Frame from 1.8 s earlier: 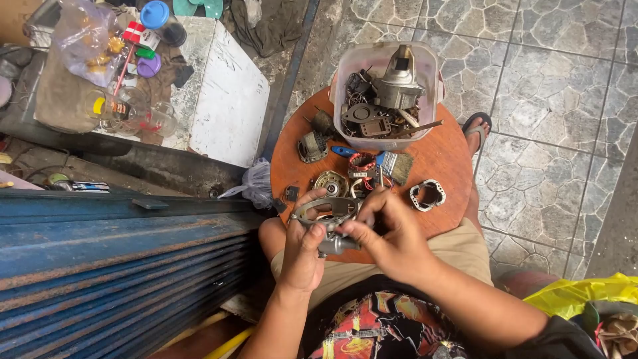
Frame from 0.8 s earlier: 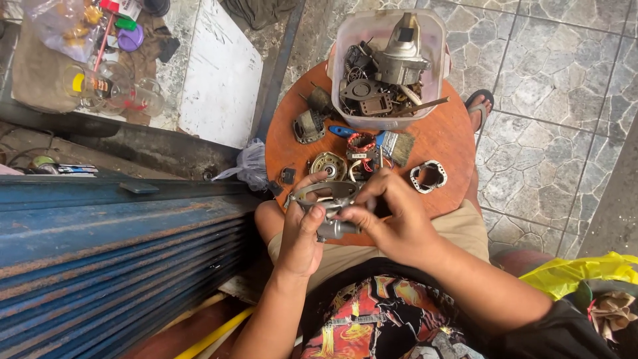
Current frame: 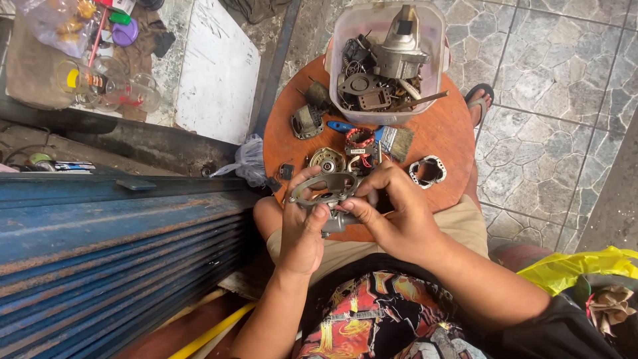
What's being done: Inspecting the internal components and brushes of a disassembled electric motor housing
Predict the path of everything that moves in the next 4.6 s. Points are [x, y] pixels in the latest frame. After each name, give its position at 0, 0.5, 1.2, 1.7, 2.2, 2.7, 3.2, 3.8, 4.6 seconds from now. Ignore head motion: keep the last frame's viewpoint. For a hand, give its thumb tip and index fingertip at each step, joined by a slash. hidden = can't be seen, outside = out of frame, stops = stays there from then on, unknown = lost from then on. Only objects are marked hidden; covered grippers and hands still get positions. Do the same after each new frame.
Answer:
folded piece of brown sandpaper: hidden hidden hidden [361, 184] [353, 207] [366, 177] [360, 169] [355, 170] [326, 184]
left hand: [325, 205]/[314, 166] [320, 206]/[321, 169] [316, 206]/[325, 169] [297, 202]/[324, 165] [304, 193]/[321, 161] [301, 184]/[322, 163] [287, 174]/[316, 161] [299, 162]/[324, 170] [296, 174]/[331, 179]
right hand: [346, 200]/[359, 193] [346, 202]/[360, 194] [348, 199]/[363, 191] [369, 177]/[375, 174] [353, 188]/[350, 188] [391, 158]/[369, 148] [366, 175]/[357, 161] [353, 178]/[354, 167] [343, 197]/[330, 188]

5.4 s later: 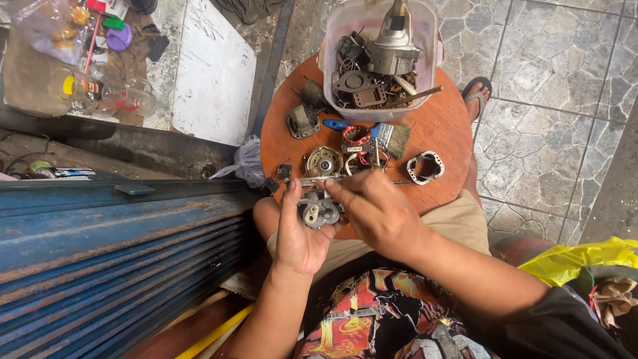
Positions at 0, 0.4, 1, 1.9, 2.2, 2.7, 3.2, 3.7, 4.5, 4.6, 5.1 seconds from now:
folded piece of brown sandpaper: [321, 184] [319, 189] hidden hidden hidden hidden hidden hidden hidden [358, 169] [353, 181]
left hand: [291, 180]/[317, 171] [291, 184]/[314, 174] [291, 185]/[314, 172] [294, 187]/[313, 173] [290, 185]/[308, 171] [291, 186]/[308, 171] [290, 181]/[307, 166] [292, 185]/[308, 170] [281, 184]/[300, 169] [278, 181]/[302, 167] [275, 181]/[313, 165]
right hand: [342, 198]/[326, 187] [341, 198]/[324, 187] [344, 201]/[327, 191] [342, 199]/[325, 189] [339, 206]/[322, 196] [338, 204]/[322, 197] [340, 202]/[323, 194] [338, 203]/[322, 196] [350, 198]/[335, 193] [366, 170]/[361, 164] [367, 174]/[357, 178]

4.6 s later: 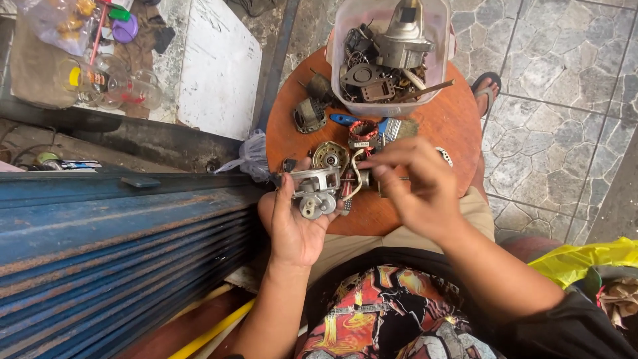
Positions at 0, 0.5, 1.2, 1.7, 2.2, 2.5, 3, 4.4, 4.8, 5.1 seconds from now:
silver metal motor housing: [315, 192] [322, 194] [323, 188] [304, 170] [323, 168] [332, 174] [330, 176] [328, 174] [330, 177] [324, 173]
folded piece of brown sandpaper: [366, 165] [360, 177] [335, 183] [360, 171] [361, 177] [362, 172] [343, 187] [342, 189] [344, 177] [338, 183]
left hand: [284, 176]/[308, 162] [281, 175]/[319, 160] [297, 181]/[308, 163] [268, 164]/[301, 157] [298, 172]/[311, 166] [316, 183]/[319, 145] [322, 193]/[311, 144] [316, 184]/[311, 145] [326, 186]/[317, 143] [320, 184]/[312, 143]
right hand: [374, 165]/[369, 159] [374, 169]/[364, 173] [341, 186]/[344, 177] [383, 169]/[374, 164] [380, 179]/[368, 171] [376, 182]/[373, 169] [368, 198]/[354, 180] [367, 211]/[347, 195] [370, 190]/[352, 172] [360, 203]/[341, 181]

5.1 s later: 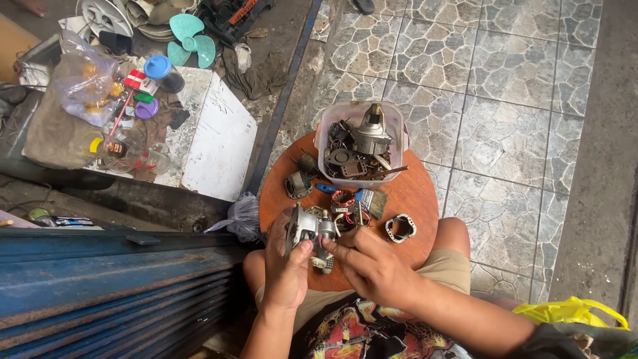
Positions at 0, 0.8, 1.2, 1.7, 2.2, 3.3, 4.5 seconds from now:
left hand: [309, 241]/[303, 209] [313, 247]/[293, 207] [311, 245]/[287, 206] [314, 246]/[288, 206] [312, 246]/[284, 207] [310, 251]/[273, 209] [324, 245]/[293, 205]

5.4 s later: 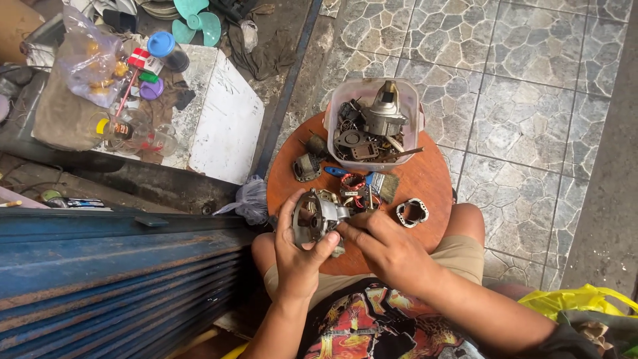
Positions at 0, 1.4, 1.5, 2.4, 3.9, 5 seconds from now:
silver metal motor housing: [318, 217] [306, 217] [304, 215] [314, 221] [310, 232] [315, 218]
left hand: [333, 235]/[302, 193] [310, 229]/[288, 191] [311, 228]/[282, 190] [324, 246]/[289, 193] [334, 252]/[282, 204] [295, 212]/[310, 190]
right hand: [357, 236]/[341, 223] [354, 246]/[333, 234] [356, 227]/[345, 213] [351, 223]/[336, 223] [349, 237]/[337, 236] [354, 224]/[344, 207]

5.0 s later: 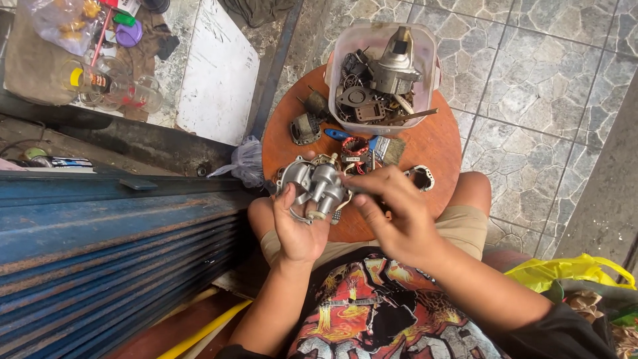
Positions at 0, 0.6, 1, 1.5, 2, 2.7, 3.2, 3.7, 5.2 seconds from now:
silver metal motor housing: [313, 188] [296, 188] [319, 189] [323, 188] [322, 185] [326, 189] [317, 190] [316, 196] [313, 201]
folded piece of brown sandpaper: hidden [357, 175] [371, 189] [377, 180] [380, 193] [359, 190] [352, 199] [353, 198] [349, 218]
left hand: [291, 181]/[309, 157] [266, 187]/[297, 153] [287, 165]/[316, 175] [293, 172]/[329, 165] [285, 176]/[328, 164] [339, 204]/[328, 164] [343, 217]/[306, 153] [349, 218]/[295, 162] [348, 220]/[289, 169]
right hand: [356, 197]/[345, 178] [377, 191]/[363, 175] [367, 206]/[374, 178] [376, 183]/[379, 150] [383, 180]/[372, 177] [360, 194]/[363, 185] [363, 205]/[354, 197] [356, 207]/[352, 201] [361, 218]/[353, 220]

